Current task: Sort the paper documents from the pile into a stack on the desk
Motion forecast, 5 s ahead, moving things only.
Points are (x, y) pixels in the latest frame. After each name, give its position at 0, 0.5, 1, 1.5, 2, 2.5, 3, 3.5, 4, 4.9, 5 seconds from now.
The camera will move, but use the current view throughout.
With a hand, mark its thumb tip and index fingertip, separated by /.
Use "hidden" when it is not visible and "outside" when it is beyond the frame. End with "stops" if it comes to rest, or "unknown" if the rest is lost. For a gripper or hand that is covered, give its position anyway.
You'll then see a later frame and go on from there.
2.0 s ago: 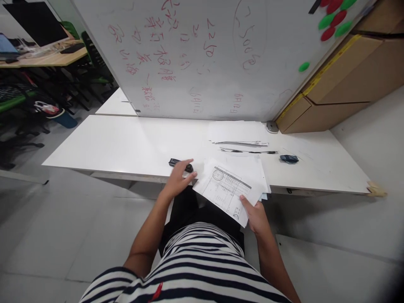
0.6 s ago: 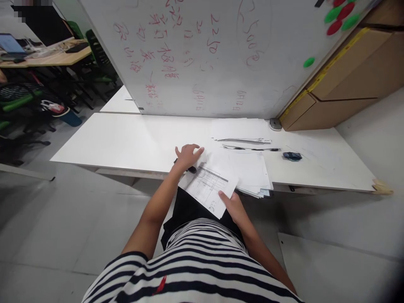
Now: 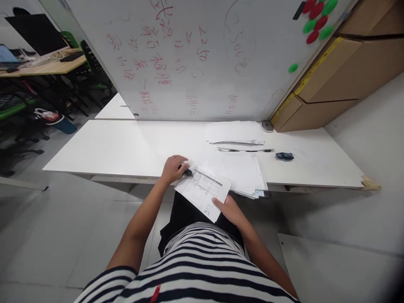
printed form with round stamp: (203, 191) (237, 190) (228, 181) (228, 173) (224, 179) stops
faintly printed document: (234, 132) (234, 132) (234, 132) (234, 132) (234, 132) (224, 136) (220, 134) (218, 121) (234, 151) (241, 174) (241, 175)
left hand: (187, 163)/(188, 161) (181, 161)/(180, 165) (181, 161)/(180, 166) (181, 162)/(180, 166) (180, 161)/(179, 166) (180, 161)/(179, 166) (180, 161)/(179, 166) (180, 160)/(179, 164) (196, 163)/(197, 153) (216, 172)/(216, 163) (215, 174)/(217, 168)
right hand: (211, 198)/(209, 192) (252, 197)/(249, 190) (247, 189)/(243, 183) (246, 168)/(255, 153) (223, 143)/(223, 136) (229, 141)/(228, 142) (223, 138)/(227, 143) (233, 127)/(232, 130) (246, 164)/(240, 157) (254, 176)/(253, 171) (256, 179)/(252, 178)

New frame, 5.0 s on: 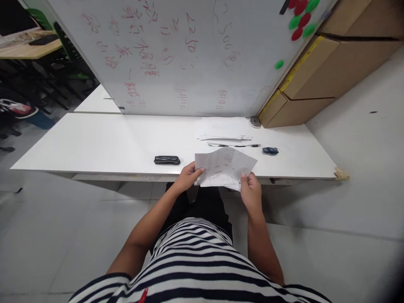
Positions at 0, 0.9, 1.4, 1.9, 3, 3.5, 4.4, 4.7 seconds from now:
faintly printed document: (223, 167) (187, 173) (179, 175) (178, 173) (167, 174) (208, 171) (214, 166) (212, 163)
left hand: (203, 169)/(205, 163) (171, 164)/(170, 158) (171, 166)/(171, 160) (181, 152)/(180, 148) (160, 148)/(165, 150) stops
right hand: (241, 172)/(238, 171) (213, 180)/(210, 180) (205, 182)/(202, 181) (202, 186)/(200, 183) (208, 184)/(203, 181) (241, 181)/(237, 180) (235, 174)/(237, 163) (213, 178)/(217, 166)

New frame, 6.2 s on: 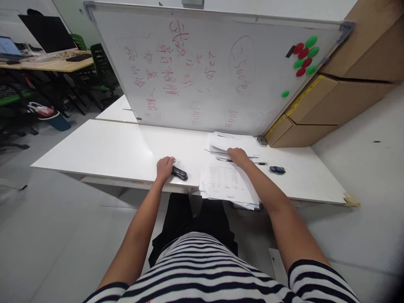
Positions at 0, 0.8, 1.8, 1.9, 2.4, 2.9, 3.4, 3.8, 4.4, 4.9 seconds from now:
blank white sheets: (227, 144) (245, 136) (216, 164) (221, 170) (210, 164) (222, 181) (209, 191) (207, 194) (201, 197) (201, 194)
left hand: (172, 158)/(175, 161) (174, 153)/(177, 152) (209, 167)/(206, 163) (211, 169)/(208, 164) (200, 168)/(196, 161) (181, 177)/(179, 165) (179, 173)/(176, 166) (178, 173)/(175, 166) (180, 173)/(180, 165) (190, 159)/(187, 159)
right hand: (233, 154)/(231, 155) (244, 157)/(247, 162) (233, 178)/(231, 175) (233, 179)/(234, 176) (226, 186)/(226, 175) (231, 193)/(233, 192) (222, 197)/(221, 193) (219, 197)/(218, 195) (212, 199)/(210, 197) (213, 199)/(212, 192)

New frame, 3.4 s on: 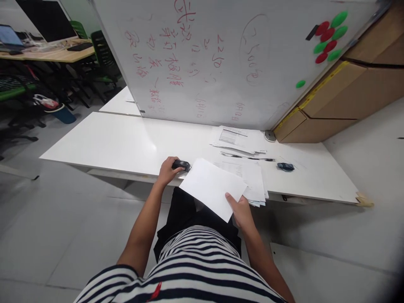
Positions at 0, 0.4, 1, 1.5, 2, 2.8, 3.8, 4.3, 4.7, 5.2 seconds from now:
blank white sheets: (213, 187) (211, 189) (204, 192) (204, 190) (222, 186) (236, 180) (232, 171) stops
left hand: (183, 167)/(180, 161) (182, 168)/(179, 161) (184, 168)/(184, 159) (194, 154)/(191, 154) (180, 160)/(180, 166) (178, 157)/(179, 164) stops
right hand: (226, 193)/(226, 189) (224, 193)/(222, 191) (216, 195)/(214, 193) (217, 195)/(217, 188) (239, 187)/(237, 184) (259, 186)/(257, 182) (240, 149)/(236, 148) stops

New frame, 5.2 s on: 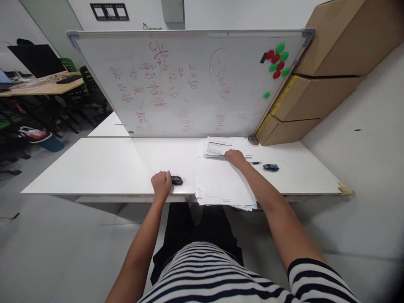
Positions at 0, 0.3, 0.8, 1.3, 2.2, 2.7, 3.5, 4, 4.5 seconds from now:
document with gray-banded table: (224, 148) (224, 148) (218, 139) (180, 171) (195, 168) (215, 181) (199, 193) stops
left hand: (168, 173)/(168, 180) (168, 173)/(168, 180) (168, 173)/(169, 178) (185, 178)/(186, 174) (197, 179)/(200, 179) (181, 183)/(179, 173) (176, 178)/(178, 175) (181, 182)/(181, 180) (180, 179)/(181, 177)
right hand: (227, 156)/(226, 157) (227, 156)/(226, 158) (226, 150)/(224, 148) (195, 192)/(188, 182) (219, 168)/(214, 161) (229, 187)/(228, 183) (213, 196)/(211, 192) (208, 198)/(205, 195) (211, 194)/(208, 192)

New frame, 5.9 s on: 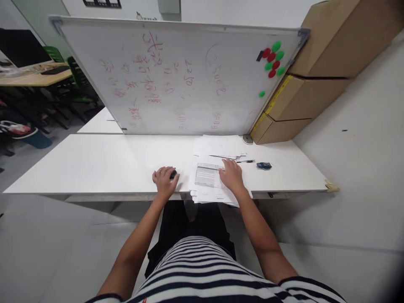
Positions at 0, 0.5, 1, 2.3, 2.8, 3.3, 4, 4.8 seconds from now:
document with gray-banded table: (215, 178) (212, 187) (211, 187) (206, 190) (206, 190) (206, 190) (206, 190) hidden
plain white sheets: (222, 146) (222, 146) (222, 146) (215, 143) (213, 143) (212, 145) (216, 172) (199, 180)
left hand: (179, 175)/(178, 169) (221, 203)/(229, 190) (221, 201)/(227, 188) (146, 164)/(152, 165) (149, 165)/(153, 166) (149, 165)/(153, 166) (198, 177)/(194, 168) (186, 185)/(182, 175)

